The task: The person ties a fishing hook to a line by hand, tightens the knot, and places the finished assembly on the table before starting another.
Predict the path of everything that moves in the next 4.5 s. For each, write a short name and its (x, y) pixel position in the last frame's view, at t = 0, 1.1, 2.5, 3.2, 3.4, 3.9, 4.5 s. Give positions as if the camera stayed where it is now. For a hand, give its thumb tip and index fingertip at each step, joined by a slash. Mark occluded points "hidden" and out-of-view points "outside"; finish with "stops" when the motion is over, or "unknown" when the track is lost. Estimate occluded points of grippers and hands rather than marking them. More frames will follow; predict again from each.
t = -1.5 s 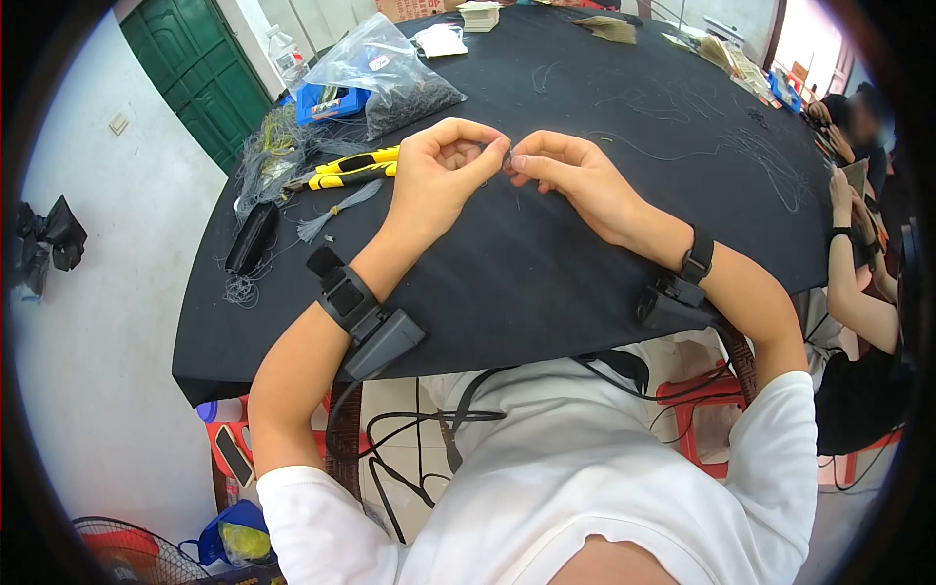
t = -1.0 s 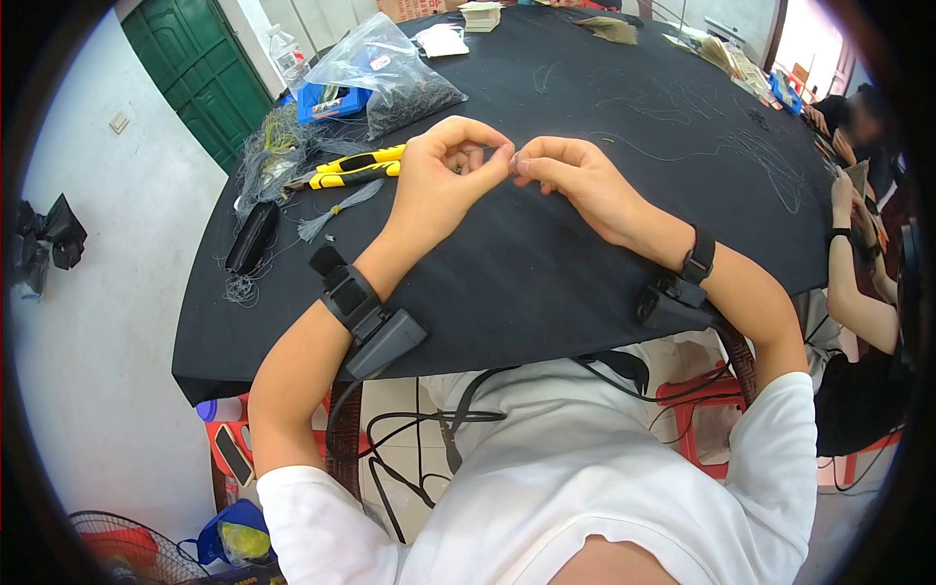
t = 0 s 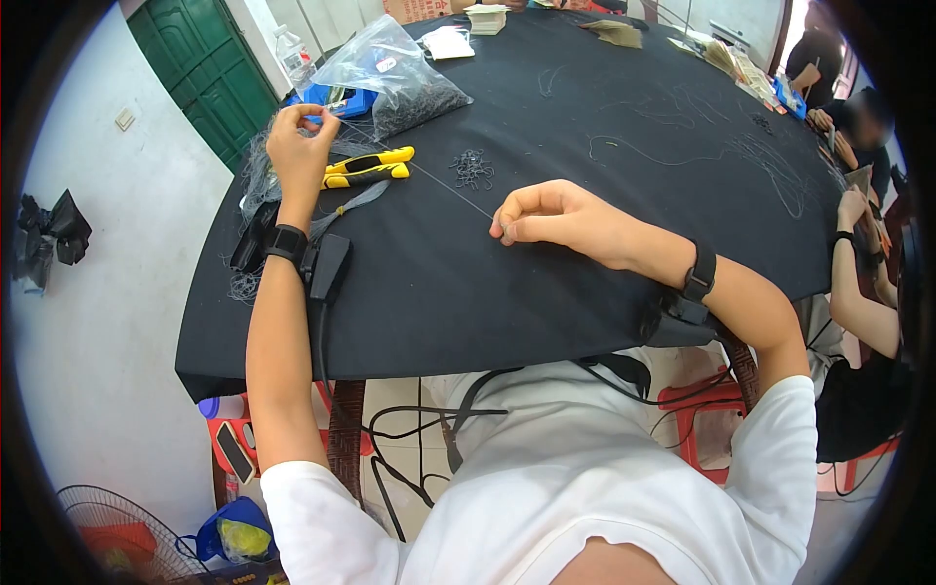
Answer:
thin gray fishing line with hooks: (433, 178) (535, 203) (563, 208) (553, 202) (562, 192) (554, 104) (639, 58)
left hand: (330, 114)/(321, 113) (502, 138)/(509, 125) (522, 155)/(524, 153) (517, 150)/(519, 153) (489, 131)/(493, 138) (434, 117)/(443, 122) (501, 168)/(511, 164)
right hand: (509, 229)/(508, 240) (542, 147)/(528, 137) (540, 158)/(539, 151) (538, 168)/(535, 160) (543, 144)/(540, 139) (570, 106)/(569, 105) (649, 48)/(642, 44)

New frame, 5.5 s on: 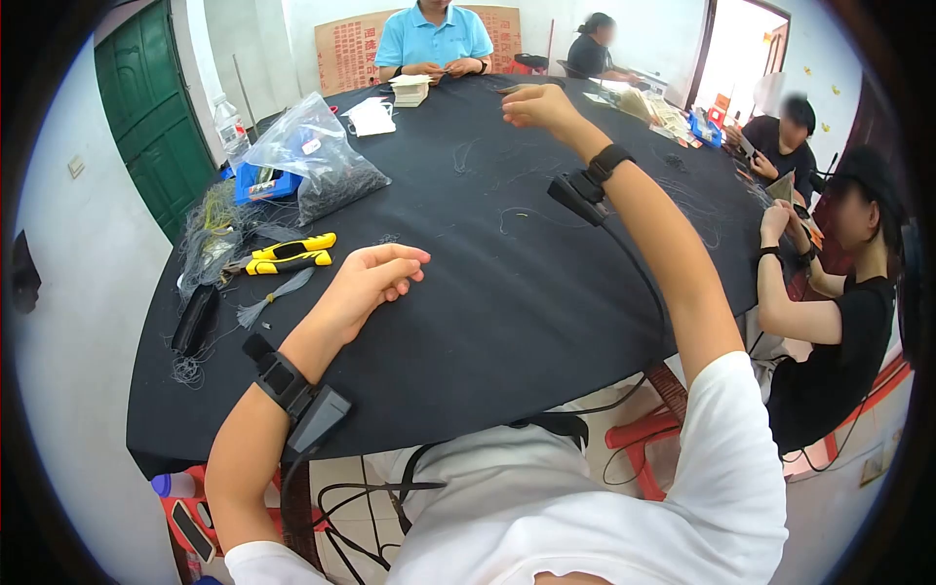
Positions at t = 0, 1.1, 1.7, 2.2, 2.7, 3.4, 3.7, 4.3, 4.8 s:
thin gray fishing line with a hook: hidden hidden (685, 208) (694, 173) (646, 128) (472, 285) (475, 274) (497, 269) (473, 275)
right hand: (507, 104)/(502, 99) (699, 228)/(703, 226) (694, 214)/(697, 211) (696, 157)/(700, 153) (654, 111)/(650, 111) (433, 212)/(432, 221) (447, 215)/(448, 219) (512, 141)/(497, 145) (478, 191)/(468, 163)

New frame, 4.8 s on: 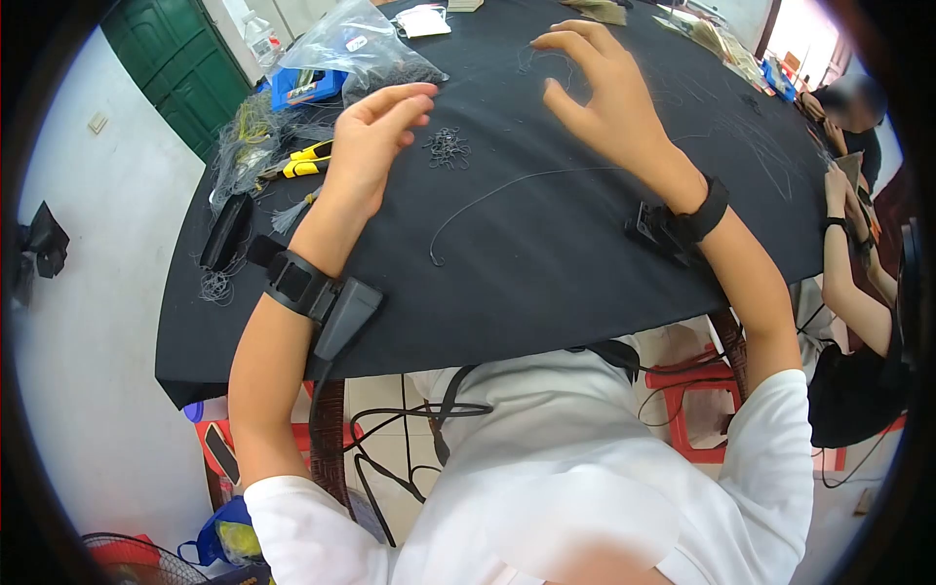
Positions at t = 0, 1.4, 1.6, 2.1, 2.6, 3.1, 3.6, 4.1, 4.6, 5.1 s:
left hand: (424, 101)/(432, 90) (500, 136)/(503, 139) (500, 136)/(503, 137) (497, 140)/(499, 150) (478, 116)/(487, 122) (462, 170)/(456, 157) (462, 164)/(456, 156) (464, 154)/(457, 150) (460, 162)/(455, 156) (436, 165)/(439, 156)
right hand: (560, 76)/(548, 45) (519, 107)/(514, 114) (519, 121)/(518, 123) (517, 137)/(517, 134) (533, 99)/(530, 100) (541, 88)/(537, 91) (539, 91)/(538, 93) stops

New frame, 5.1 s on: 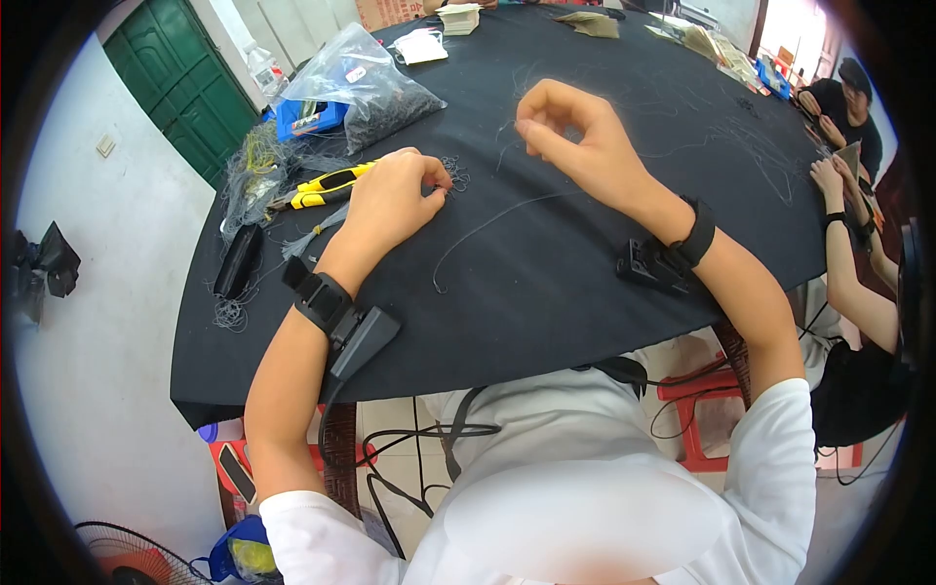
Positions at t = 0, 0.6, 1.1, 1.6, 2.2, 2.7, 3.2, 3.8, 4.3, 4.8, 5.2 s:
thin gray fishing line with a hook: (535, 199) (537, 198) (534, 199) (521, 205) (509, 210) (511, 210) (516, 207) (518, 204) stops
small dark fishing hook: (446, 189) (445, 198) (450, 174) (493, 176) (490, 180) (492, 177) (492, 175) (492, 173) (492, 173) (495, 166) (497, 162)
left hand: (437, 195)/(439, 187) (438, 200)/(438, 193) (439, 184)/(448, 168) (485, 177)/(499, 169) (485, 172)/(498, 162) (483, 173)/(495, 164) (480, 173)/(499, 164) (469, 163)/(475, 151) (479, 169)/(490, 158) (483, 177)/(488, 151) (492, 174)/(490, 154)
right hand: (525, 128)/(527, 130) (524, 128)/(526, 132) (521, 133)/(525, 136) (510, 181)/(512, 180) (515, 188)/(510, 183) (513, 186)/(512, 179) (513, 179)/(512, 172) (514, 173)/(511, 170) (512, 177)/(509, 171) (516, 171)/(512, 169) (510, 160)/(503, 162)

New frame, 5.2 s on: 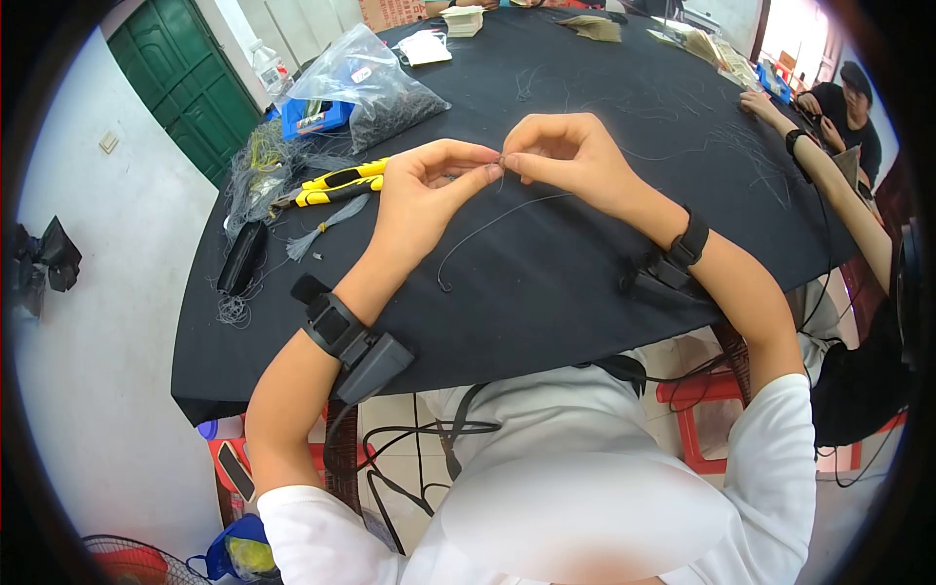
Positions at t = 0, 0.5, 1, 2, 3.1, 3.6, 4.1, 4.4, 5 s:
thin gray fishing line with a hook: (526, 203) (528, 202) (527, 201) (527, 203) (526, 203) (526, 203) (524, 204) (524, 204) (498, 218)
left hand: (496, 174)/(495, 155) (486, 154)/(486, 143) (490, 157)/(493, 147) (484, 156)/(502, 166) (497, 166)/(498, 162) stops
right hand: (514, 161)/(507, 163) (519, 142)/(519, 142) (514, 148)/(505, 143) (515, 155)/(509, 148) (518, 151)/(510, 152) (519, 156)/(515, 158) (517, 157)/(514, 161) (518, 158)/(513, 159) (498, 190)/(478, 179)

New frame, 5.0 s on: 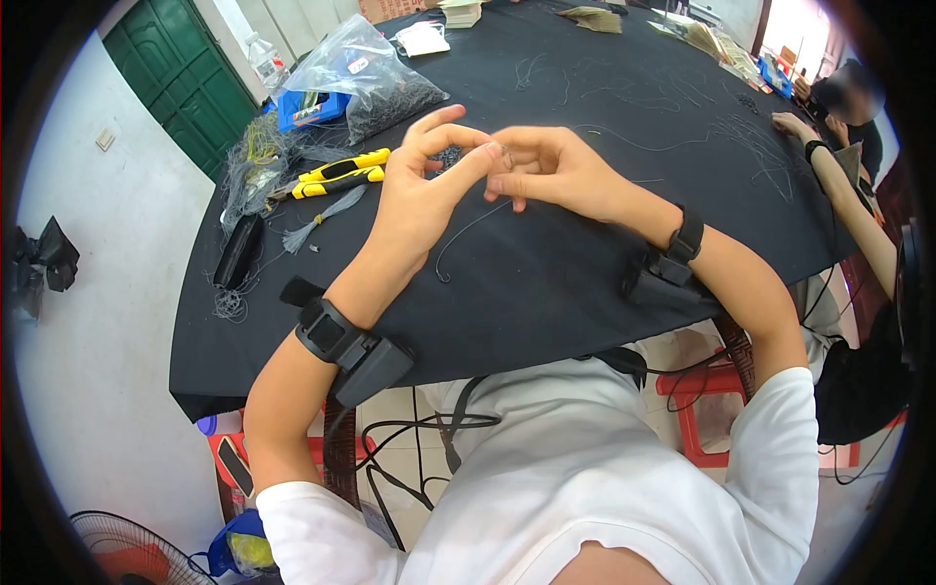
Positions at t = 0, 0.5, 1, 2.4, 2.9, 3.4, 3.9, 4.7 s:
thin gray fishing line with a hook: (497, 208) (493, 211) (511, 200) (514, 199) (526, 153) (528, 189) (522, 191) (513, 199)
small dark fishing hook: (490, 141) (488, 139) (488, 145) (491, 147) (503, 153) (522, 179) (508, 164) (503, 161)
left hand: (489, 153)/(489, 149) (471, 138)/(484, 138) (480, 144)/(482, 148) (484, 148)/(485, 148) (499, 155)/(500, 156) (515, 179)/(514, 179) (496, 167)/(494, 165) (493, 168)/(490, 162)
right hand: (498, 178)/(477, 168) (499, 195)/(494, 196) (503, 167)/(494, 158) (518, 155)/(516, 156) (494, 178)/(478, 217) (543, 99)/(513, 112) (510, 136)/(550, 160) (511, 170)/(547, 187)

